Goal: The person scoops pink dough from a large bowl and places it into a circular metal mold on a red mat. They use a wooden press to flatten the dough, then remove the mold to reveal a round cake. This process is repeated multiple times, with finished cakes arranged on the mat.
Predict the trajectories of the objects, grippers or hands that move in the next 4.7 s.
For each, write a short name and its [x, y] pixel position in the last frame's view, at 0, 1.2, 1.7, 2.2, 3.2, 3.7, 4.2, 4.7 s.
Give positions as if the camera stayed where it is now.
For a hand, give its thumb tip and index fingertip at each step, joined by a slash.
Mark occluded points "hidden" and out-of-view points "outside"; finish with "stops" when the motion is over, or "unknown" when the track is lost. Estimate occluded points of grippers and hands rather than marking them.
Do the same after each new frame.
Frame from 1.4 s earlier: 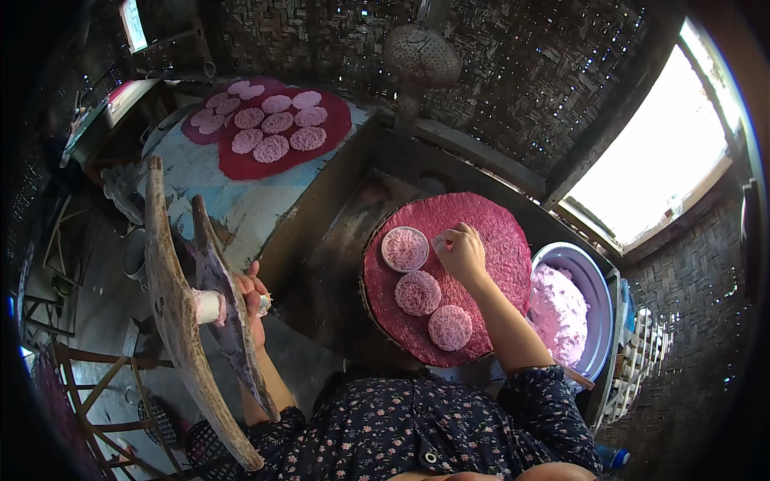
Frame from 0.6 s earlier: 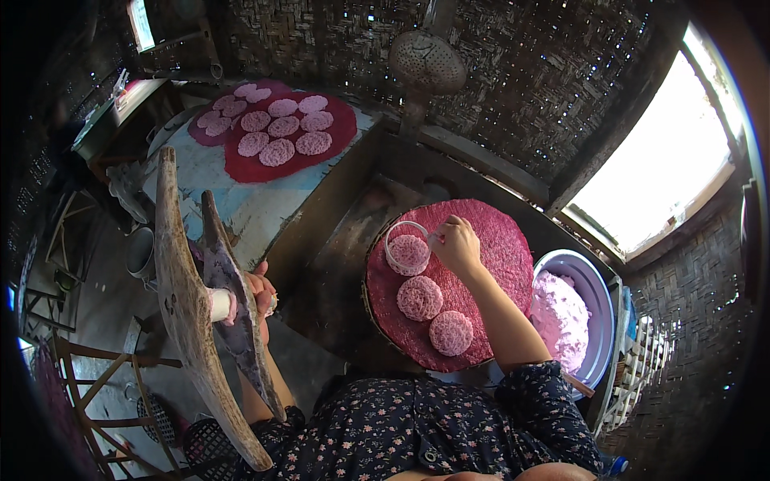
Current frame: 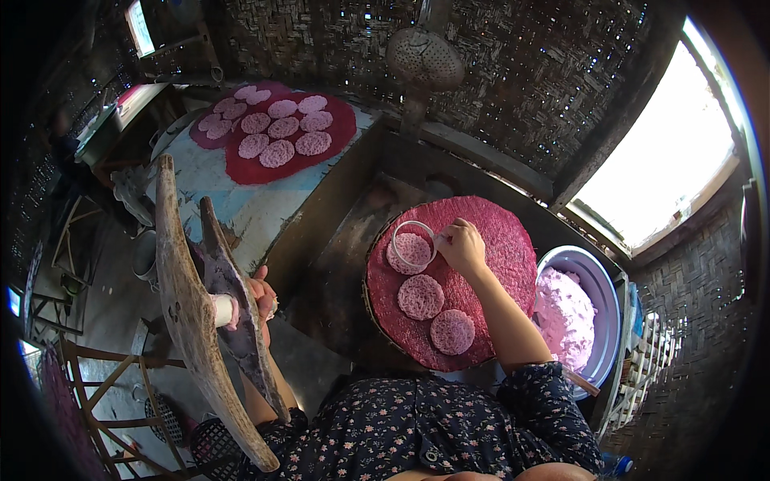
wooden dough press: [219, 313] [211, 319] [206, 335] [225, 337] [270, 299] [502, 259] [515, 274] [501, 276]
metal ring mold: [414, 244] [493, 311] [457, 302] stops
round red mat on a woven tray: [450, 283] [450, 283] [447, 275] [445, 273] [453, 258] [459, 263] stops
left hand: [269, 302]/[256, 293] [280, 316]/[262, 301] [272, 328]/[254, 314] [292, 334]/[270, 317] [310, 295]/[324, 273] [486, 272]/[477, 247] [468, 189]/[478, 124] [416, 179]/[452, 181]
right hand: [440, 238]/[442, 237] [512, 300]/[515, 300] [526, 286]/[532, 281] [522, 290]/[523, 294] [501, 316]/[497, 316] [545, 310]/[485, 309] [584, 286]/[512, 330] [557, 285]/[518, 319]

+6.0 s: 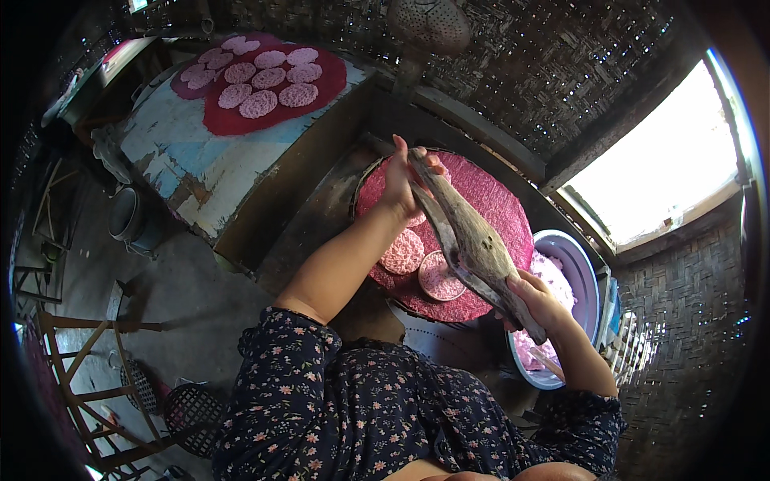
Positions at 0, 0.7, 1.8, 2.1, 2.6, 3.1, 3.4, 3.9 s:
wooden dough press: [474, 247] [427, 214] [263, 249] [261, 250] [423, 187] [478, 204] [469, 209] [469, 194]
metal ring mold: [442, 275] hidden [447, 228] stops
left hand: [389, 137]/[418, 156] [434, 234]/[426, 198] [255, 225]/[295, 207] [256, 229]/[294, 209] [413, 203]/[400, 160] [399, 111]/[437, 109] [390, 123]/[421, 121] [388, 113]/[416, 112]
right hand: [509, 275]/[493, 281] [492, 254]/[459, 244] [476, 226]/[479, 228] [471, 229]/[475, 232] [478, 228]/[430, 247] [524, 215]/[502, 249] [513, 221]/[491, 251] [506, 208]/[504, 238]

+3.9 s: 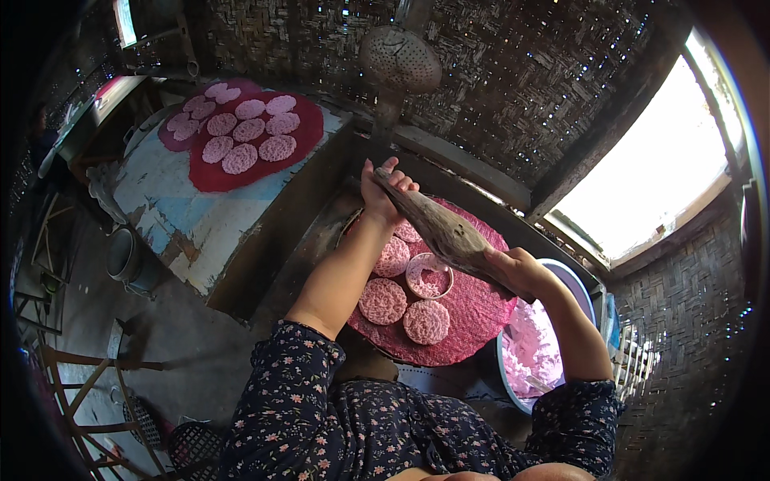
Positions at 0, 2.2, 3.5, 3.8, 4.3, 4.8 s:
wooden dough press: [450, 238] [427, 376] [159, 279] [172, 273] [156, 297] [137, 305]
wooden-handled spatula: [540, 385] hidden [522, 380] [497, 376] [521, 363] [513, 369]
left hand: [365, 161]/[392, 159] [420, 398]/[418, 318] [111, 310]/[123, 283] [137, 301]/[140, 252] [117, 335]/[118, 250] [97, 309]/[111, 253]
right hand: [487, 249]/[488, 277] [557, 393]/[583, 406] [530, 384]/[529, 384] [508, 380]/[509, 384] [520, 363]/[522, 364] [521, 372]/[521, 373]

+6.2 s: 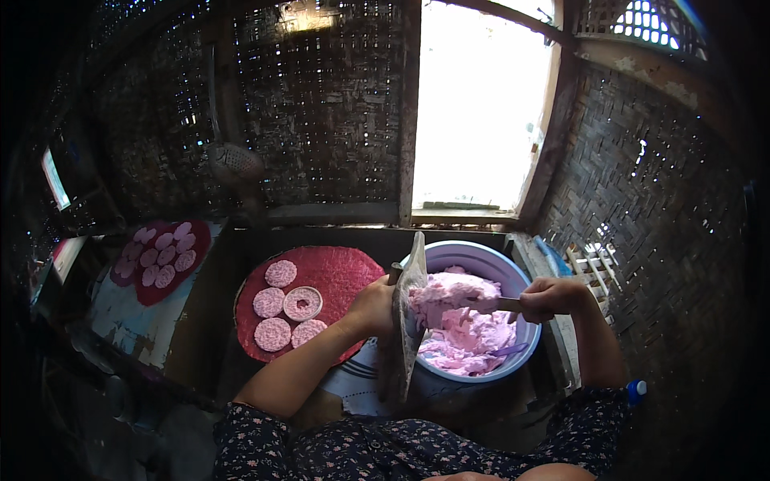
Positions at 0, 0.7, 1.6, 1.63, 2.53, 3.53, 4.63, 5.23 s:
wooden dough press: [407, 319] [396, 309] [395, 310] [397, 309] [406, 305] [298, 280] [279, 302] [277, 241]
wooden-handled spatula: [500, 304] [502, 265] [501, 276] [500, 271] [457, 307] hidden hidden [481, 360]
left hand: [407, 313]/[404, 295] [402, 295]/[403, 279] [409, 282]/[421, 264] [406, 276]/[421, 260] [406, 274]/[409, 268] [287, 292]/[293, 266] [299, 329]/[288, 305] [198, 193]/[245, 147]
right hand: [520, 298]/[517, 318] [514, 271]/[518, 256] [500, 282]/[504, 275] [500, 279]/[507, 268] [463, 314]/[472, 308] [381, 337]/[385, 302] [313, 367]/[302, 283] [366, 250]/[327, 300]

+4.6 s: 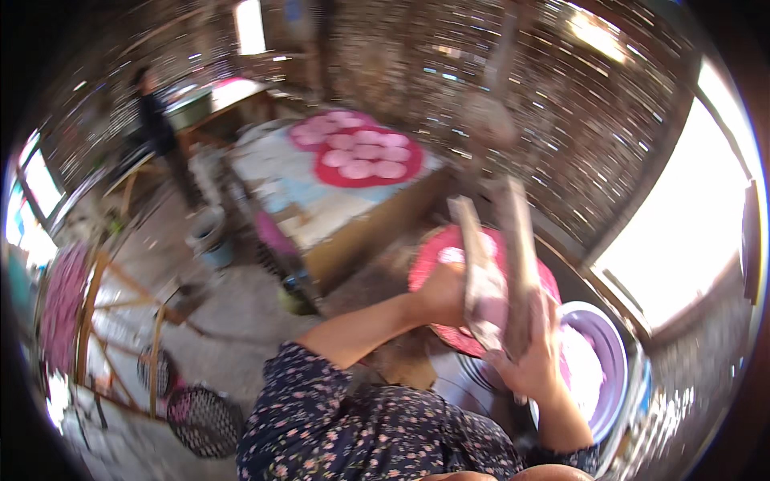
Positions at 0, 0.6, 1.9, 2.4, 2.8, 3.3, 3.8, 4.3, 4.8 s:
wooden dough press: [499, 283] [546, 237] [509, 271] [523, 257] [471, 235] [335, 251] [338, 248] [347, 248] [491, 220]
metal ring mold: [485, 286] [485, 286] [485, 286] [485, 286] [485, 286] [483, 294] [512, 270] [505, 273] [509, 236]
left hand: [491, 313]/[498, 288] [503, 141]/[550, 130] [467, 189]/[482, 202] [465, 176]/[501, 184] [469, 241]/[472, 221] [357, 227]/[372, 236] [362, 223]/[379, 238] [361, 227]/[385, 233] [478, 237]/[474, 221]
right hand: [490, 356]/[539, 285] [605, 299]/[531, 306] [533, 297]/[527, 320] [555, 287]/[542, 296] [513, 264]/[504, 262] [502, 293]/[507, 297] [532, 274]/[534, 279] [525, 276]/[529, 280] [524, 256]/[492, 274]

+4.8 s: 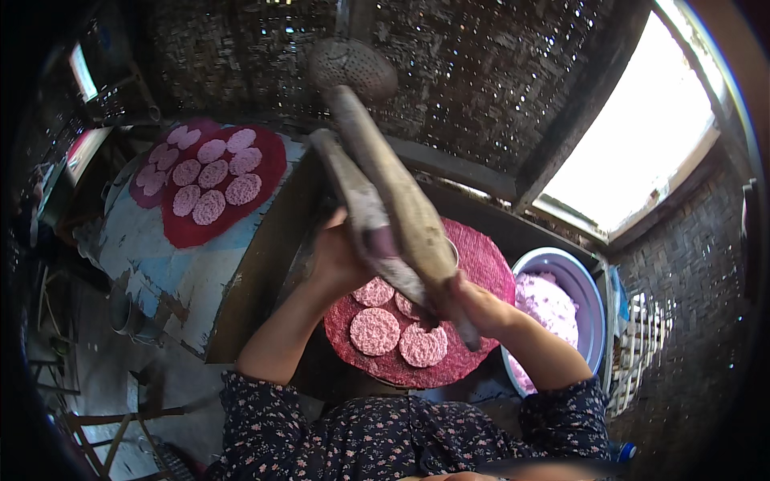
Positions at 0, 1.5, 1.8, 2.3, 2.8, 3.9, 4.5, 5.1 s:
wooden dough press: [397, 222] [465, 216] [456, 238] [456, 231] [463, 197] [206, 385] [208, 380] [203, 385]
metal ring mold: [452, 253] [452, 253] [452, 253] [452, 253] [452, 253] [435, 256] [435, 256] [448, 245]
left hand: [388, 251]/[374, 224] [381, 146]/[401, 150] [372, 162]/[396, 170] [370, 158]/[393, 166] [367, 134]/[410, 133] [207, 377]/[213, 350] [210, 371]/[219, 351] [204, 370]/[213, 352]
right hand: [462, 272]/[423, 294] [500, 226]/[493, 248] [495, 249]/[489, 267] [491, 244]/[491, 262] [493, 223]/[480, 258] [459, 247]/[451, 237] [459, 242]/[454, 238] [473, 240]/[475, 240]

